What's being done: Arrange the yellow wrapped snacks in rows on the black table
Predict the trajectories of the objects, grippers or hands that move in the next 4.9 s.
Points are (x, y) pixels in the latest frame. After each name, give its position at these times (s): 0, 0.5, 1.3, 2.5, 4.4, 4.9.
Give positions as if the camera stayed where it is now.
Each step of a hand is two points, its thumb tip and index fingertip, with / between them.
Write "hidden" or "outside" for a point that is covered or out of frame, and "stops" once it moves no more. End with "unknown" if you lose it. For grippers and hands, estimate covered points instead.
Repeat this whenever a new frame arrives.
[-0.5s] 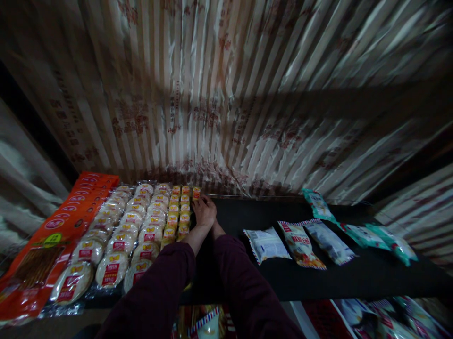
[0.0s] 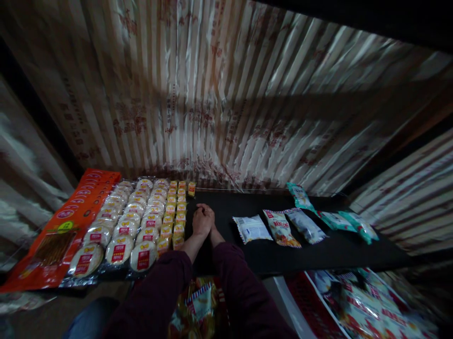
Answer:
yellow wrapped snack with red label: hidden hidden hidden outside (171, 329) (170, 332)
left hand: (205, 212)/(204, 209) (207, 253)/(208, 245) outside outside/(161, 335) outside outside
right hand: (198, 210)/(193, 207) (202, 244)/(196, 241) unknown

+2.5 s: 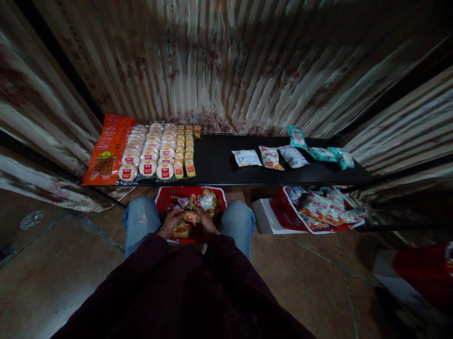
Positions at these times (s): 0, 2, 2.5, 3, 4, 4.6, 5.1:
yellow wrapped snack with red label: (190, 217) (190, 209) (189, 211) (186, 211) (187, 212) (190, 209) (195, 205)
left hand: (185, 214)/(184, 212) (188, 217)/(186, 215) (188, 216)/(185, 215) (187, 217)/(186, 215) (187, 217)/(185, 215) (188, 217)/(185, 216) (194, 213)/(192, 210)
right hand: (196, 210)/(194, 211) (191, 215)/(193, 211) (189, 218)/(193, 212) (196, 212)/(194, 210) (189, 217)/(191, 214) (191, 218)/(191, 214) (198, 212)/(197, 207)

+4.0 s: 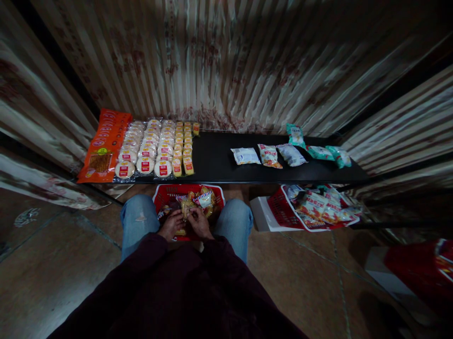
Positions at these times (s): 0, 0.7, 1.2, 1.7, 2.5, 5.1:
yellow wrapped snack with red label: (185, 210) (189, 207) (194, 203) (203, 193) (209, 161) (200, 131)
left hand: (185, 215)/(183, 212) (187, 215)/(184, 213) (193, 211)/(190, 208) (197, 201)/(198, 197) (203, 169)/(206, 166) (197, 130)/(196, 123)
right hand: (188, 215)/(189, 212) (189, 215)/(190, 211) (196, 210)/(196, 205) unknown

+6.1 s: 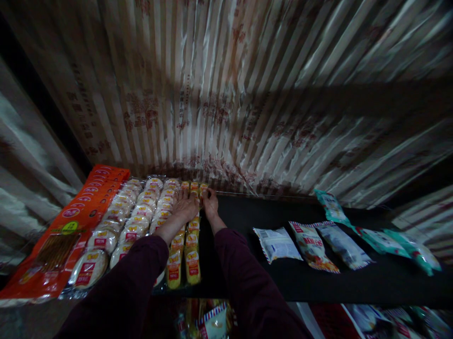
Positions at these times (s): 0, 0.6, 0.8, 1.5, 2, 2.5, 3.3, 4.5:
left hand: (197, 200)/(193, 195) (197, 200)/(193, 195) (197, 200)/(193, 194) (196, 201)/(193, 194) (193, 230)/(190, 214) (191, 225)/(189, 211) (193, 206)/(191, 198) (182, 251)/(180, 230)
right hand: (205, 191)/(207, 189) (207, 190)/(205, 188) (207, 190)/(206, 188) (210, 194)/(210, 191) (206, 214)/(202, 208) (205, 212)/(205, 205) (200, 199)/(196, 193) (200, 229)/(198, 215)

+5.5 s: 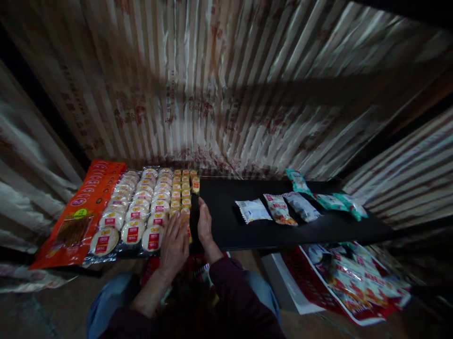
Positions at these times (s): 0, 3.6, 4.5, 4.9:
left hand: (185, 234)/(191, 220) (184, 308)/(184, 295) (181, 296)/(184, 300) (175, 294)/(181, 297)
right hand: (205, 206)/(200, 199) (194, 295)/(195, 282) stops

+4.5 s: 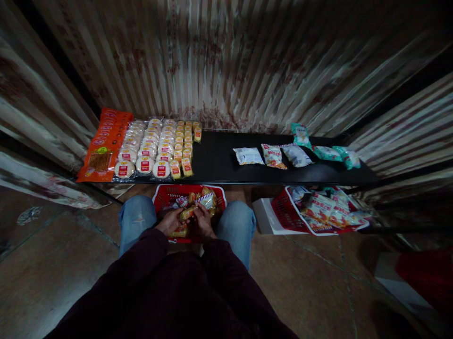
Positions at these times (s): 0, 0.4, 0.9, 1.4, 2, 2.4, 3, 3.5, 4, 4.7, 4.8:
yellow wrapped snack with red label: (187, 214) (187, 211) (185, 207) (188, 208) (190, 206) (185, 206) (185, 208) (185, 209) (189, 208) (196, 204) (199, 203)
left hand: (185, 207)/(187, 210) (181, 206)/(185, 208) (184, 210)/(182, 209) (185, 211)/(184, 208) (183, 211)/(185, 206) (186, 212)/(186, 207) (186, 215)/(187, 208) (184, 214)/(185, 207) (186, 214)/(187, 206) (196, 212)/(194, 202) (197, 210)/(195, 203)
right hand: (195, 208)/(195, 203) (195, 209)/(195, 205) (190, 214)/(191, 215) (191, 213)/(191, 210) (192, 211)/(193, 207) (190, 214)/(187, 208) (192, 214)/(189, 208) (193, 212)/(192, 206) (192, 213)/(191, 209) (196, 211)/(197, 205) (199, 210)/(200, 204)

